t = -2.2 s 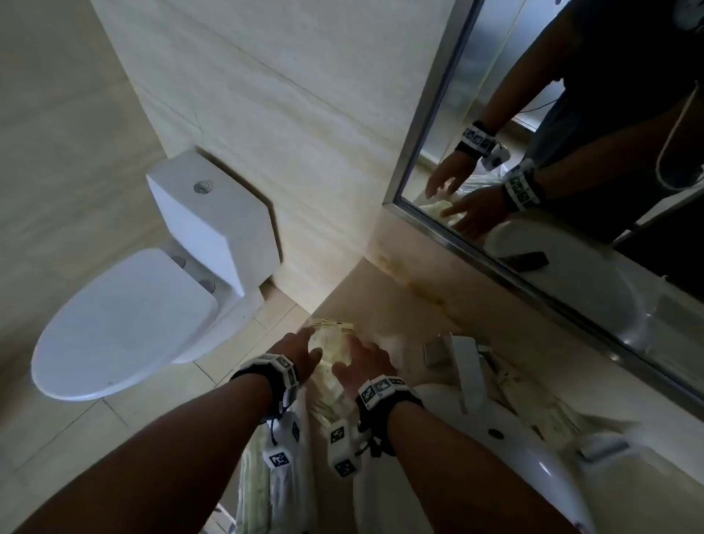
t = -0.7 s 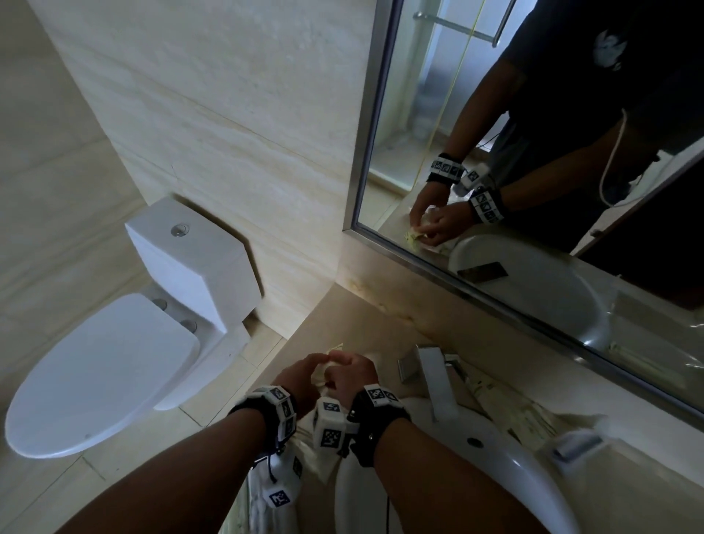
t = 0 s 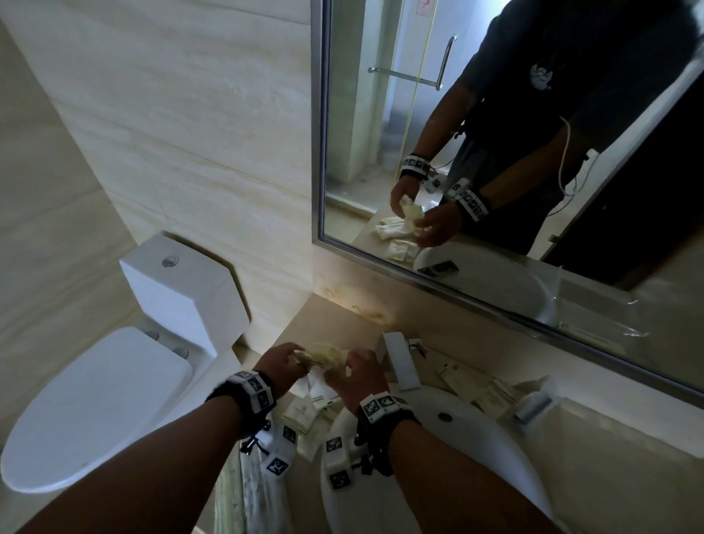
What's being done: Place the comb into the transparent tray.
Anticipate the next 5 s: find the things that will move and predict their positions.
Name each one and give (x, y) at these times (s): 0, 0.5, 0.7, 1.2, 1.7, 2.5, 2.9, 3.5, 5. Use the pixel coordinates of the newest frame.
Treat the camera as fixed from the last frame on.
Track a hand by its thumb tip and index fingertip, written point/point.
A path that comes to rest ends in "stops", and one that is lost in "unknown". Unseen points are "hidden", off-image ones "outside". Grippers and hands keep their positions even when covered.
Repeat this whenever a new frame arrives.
stack of pale yellow packets: (322, 358) (389, 368) (411, 383) (498, 418) (537, 486) outside outside outside outside
left hand: (310, 368)/(309, 360) (379, 375)/(377, 386) (404, 385)/(399, 397) (496, 434)/(469, 413) (540, 453)/(510, 461) outside/(616, 506) outside/(634, 533) outside outside
right hand: (326, 371)/(337, 373) (395, 363)/(394, 370) (419, 388)/(412, 388) (481, 443)/(480, 431) (548, 506)/(547, 499) outside outside/(648, 530) outside outside

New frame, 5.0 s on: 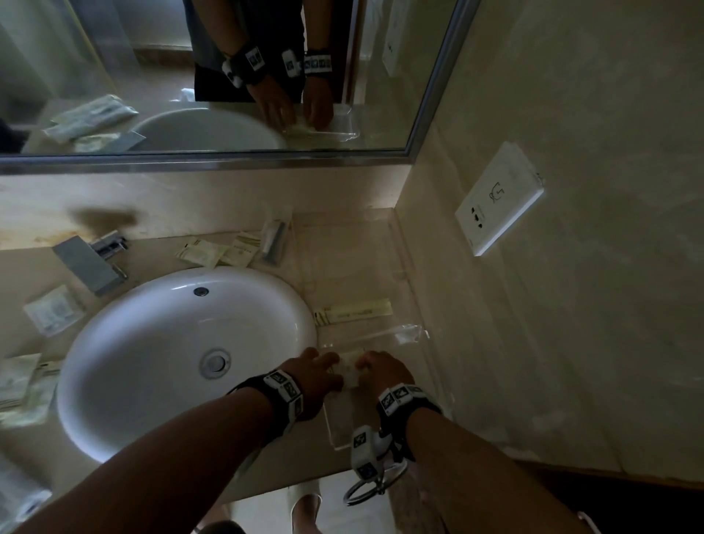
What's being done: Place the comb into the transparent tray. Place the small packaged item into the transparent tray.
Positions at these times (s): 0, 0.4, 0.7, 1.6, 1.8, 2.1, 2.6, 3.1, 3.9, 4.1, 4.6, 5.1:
stack of pale yellow packets: (349, 369) (348, 368) (348, 364) (346, 373) (344, 369) (325, 375) stops
pair of pale yellow sachets: (220, 252) (220, 252) (220, 252) (220, 252) (220, 252) (220, 252) (220, 252) (220, 252) (209, 253) (210, 254) (208, 248) (204, 239)
left hand: (318, 395)/(342, 386) (317, 393)/(337, 382) (315, 396)/(325, 384) (308, 405)/(328, 391) (309, 392)/(331, 382) (253, 334)/(263, 318) (183, 286)/(189, 276) (206, 268)/(205, 258) (209, 271)/(206, 259) (202, 267)/(203, 243) (200, 268)/(204, 255) (162, 255)/(182, 230)
right hand: (361, 374)/(357, 366) (345, 376)/(356, 364) (350, 377)/(363, 358) (349, 383)/(352, 358) (344, 382)/(355, 351) (320, 334)/(333, 316) (233, 294)/(242, 279) (225, 271)/(238, 254) (228, 280)/(230, 255) (222, 270)/(226, 259) (220, 260)/(227, 264) (229, 231)/(226, 234)

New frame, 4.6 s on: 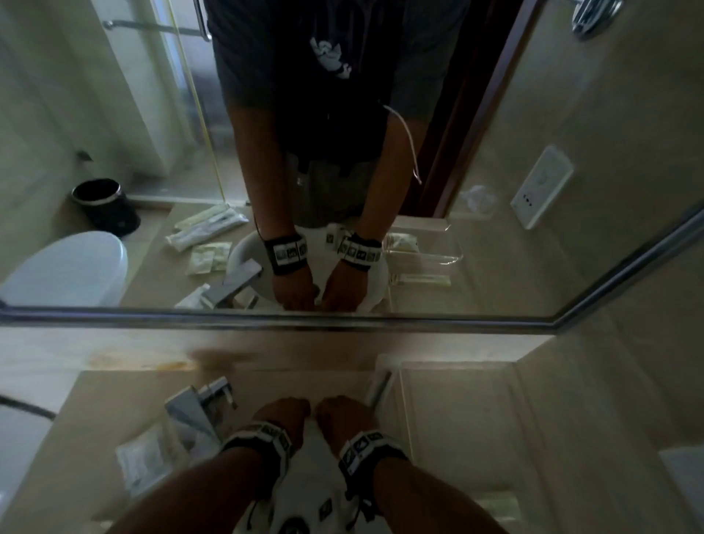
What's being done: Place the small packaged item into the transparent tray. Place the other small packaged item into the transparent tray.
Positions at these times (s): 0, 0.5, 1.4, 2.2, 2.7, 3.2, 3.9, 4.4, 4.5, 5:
pair of pale yellow sachets: (317, 412) (325, 420) (405, 518) outside outside outside outside outside outside hidden
left hand: (304, 435)/(306, 410) (281, 445)/(300, 405) (394, 523)/(399, 521) outside outside outside outside outside outside outside
right hand: (323, 420)/(327, 420) (350, 408)/(345, 412) (422, 495)/(427, 491) outside outside outside outside outside outside outside

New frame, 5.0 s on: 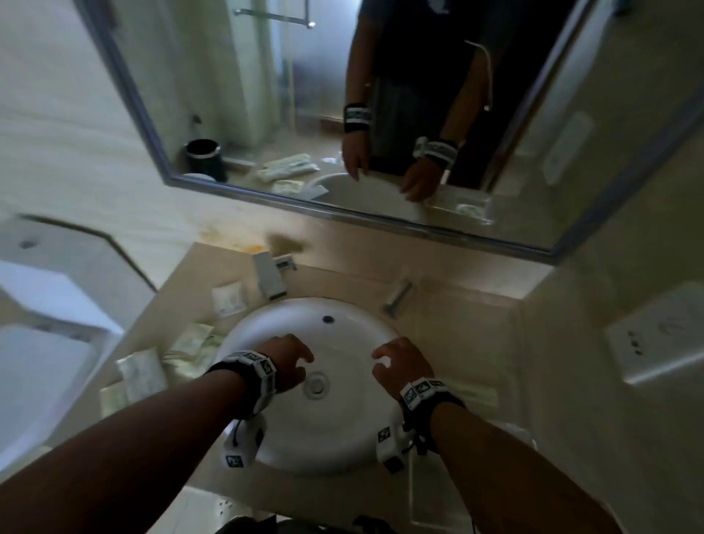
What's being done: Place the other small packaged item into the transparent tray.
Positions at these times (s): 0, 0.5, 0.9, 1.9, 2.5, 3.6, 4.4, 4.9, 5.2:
small bunch of pale yellow sachets: (194, 348) (194, 348) (194, 348) (193, 340) (169, 319) (182, 325) (180, 321) (196, 308) (210, 307)
small white translucent packet: (229, 298) (229, 298) (229, 298) (229, 298) (229, 298) (228, 300) (216, 290) (205, 299) (218, 300)
left hand: (305, 369)/(313, 356) (201, 378)/(210, 367) (162, 371)/(171, 359) (96, 355)/(120, 345) (165, 329)/(162, 310) (170, 325)/(170, 317) (168, 309)/(165, 312) (181, 302)/(184, 299) (199, 300)/(202, 299)
right hand: (376, 366)/(372, 359) (282, 356)/(282, 354) (245, 349)/(246, 349) (185, 350)/(182, 343) (152, 313)/(158, 319) (220, 306)/(224, 301) (209, 288)/(216, 299) (193, 298)/(203, 310) (202, 300)/(210, 307)

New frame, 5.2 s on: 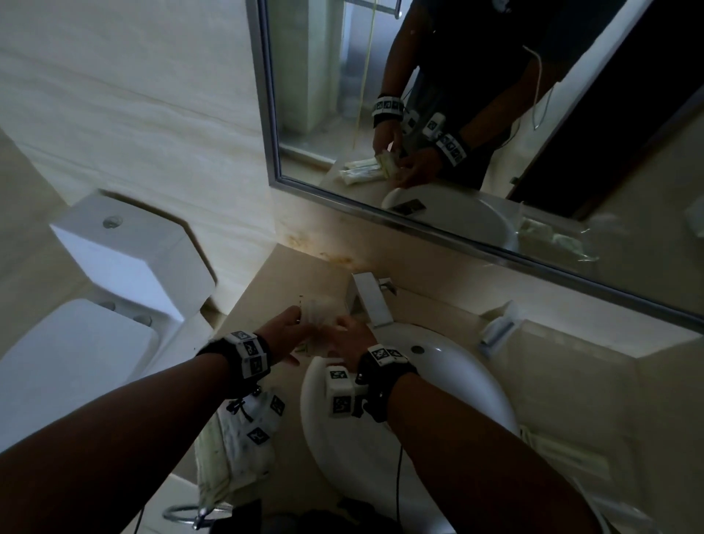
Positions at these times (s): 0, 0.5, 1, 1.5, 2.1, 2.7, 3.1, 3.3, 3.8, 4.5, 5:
small bunch of pale yellow sachets: (311, 327) (383, 369) (487, 431) (587, 484) outside (582, 530) (590, 533) (590, 533) (584, 533) outside outside
small white translucent packet: (320, 320) (387, 379) (488, 444) (590, 504) outside outside outside outside outside (589, 530) outside
left hand: (316, 326)/(314, 322) (384, 373)/(377, 346) (476, 440)/(464, 420) (571, 481)/(561, 485) (580, 523)/(574, 512) outside/(565, 523) outside/(563, 528) outside/(568, 529) outside/(562, 532) (563, 515)/(547, 506) outside
right hand: (315, 325)/(318, 331) (379, 376)/(380, 382) (487, 439)/(494, 419) (597, 481)/(595, 479) (657, 532)/outside (616, 529)/(634, 525) outside/(643, 529) outside/(641, 526) (607, 533)/(633, 527) (594, 527)/(604, 526) (575, 523)/outside

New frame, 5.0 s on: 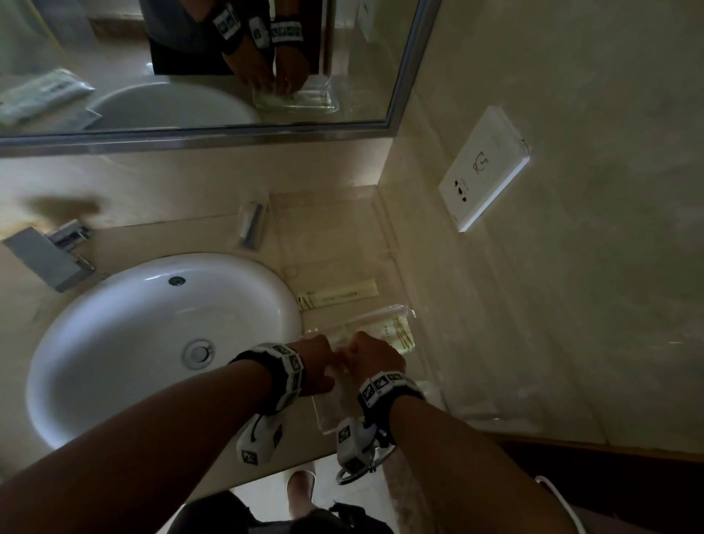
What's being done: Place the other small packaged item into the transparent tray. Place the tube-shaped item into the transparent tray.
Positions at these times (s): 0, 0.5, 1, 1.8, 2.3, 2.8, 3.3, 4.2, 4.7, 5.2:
small bunch of pale yellow sachets: (394, 334) (378, 331) (374, 332) hidden hidden hidden hidden hidden hidden hidden
small grey tube in clear wrapper: (252, 224) (252, 224) (252, 224) (252, 224) (252, 224) (254, 217) (205, 220) (357, 306) (414, 341) (409, 338)
left hand: (333, 381)/(339, 369) (329, 382)/(332, 367) (328, 381)/(333, 360) (240, 288)/(242, 279) (200, 245)/(202, 237) (179, 248)/(187, 248) (195, 226)/(187, 235) (331, 295)/(325, 282) (391, 347)/(395, 328) (391, 357)/(404, 333)
right hand: (340, 347)/(354, 353) (347, 355)/(365, 343) (351, 356)/(361, 327) (282, 288)/(286, 265) (224, 250)/(228, 230) (226, 244)/(238, 233) (211, 251)/(203, 248) (355, 324)/(361, 317) (416, 353)/(418, 349) (416, 361)/(413, 347)

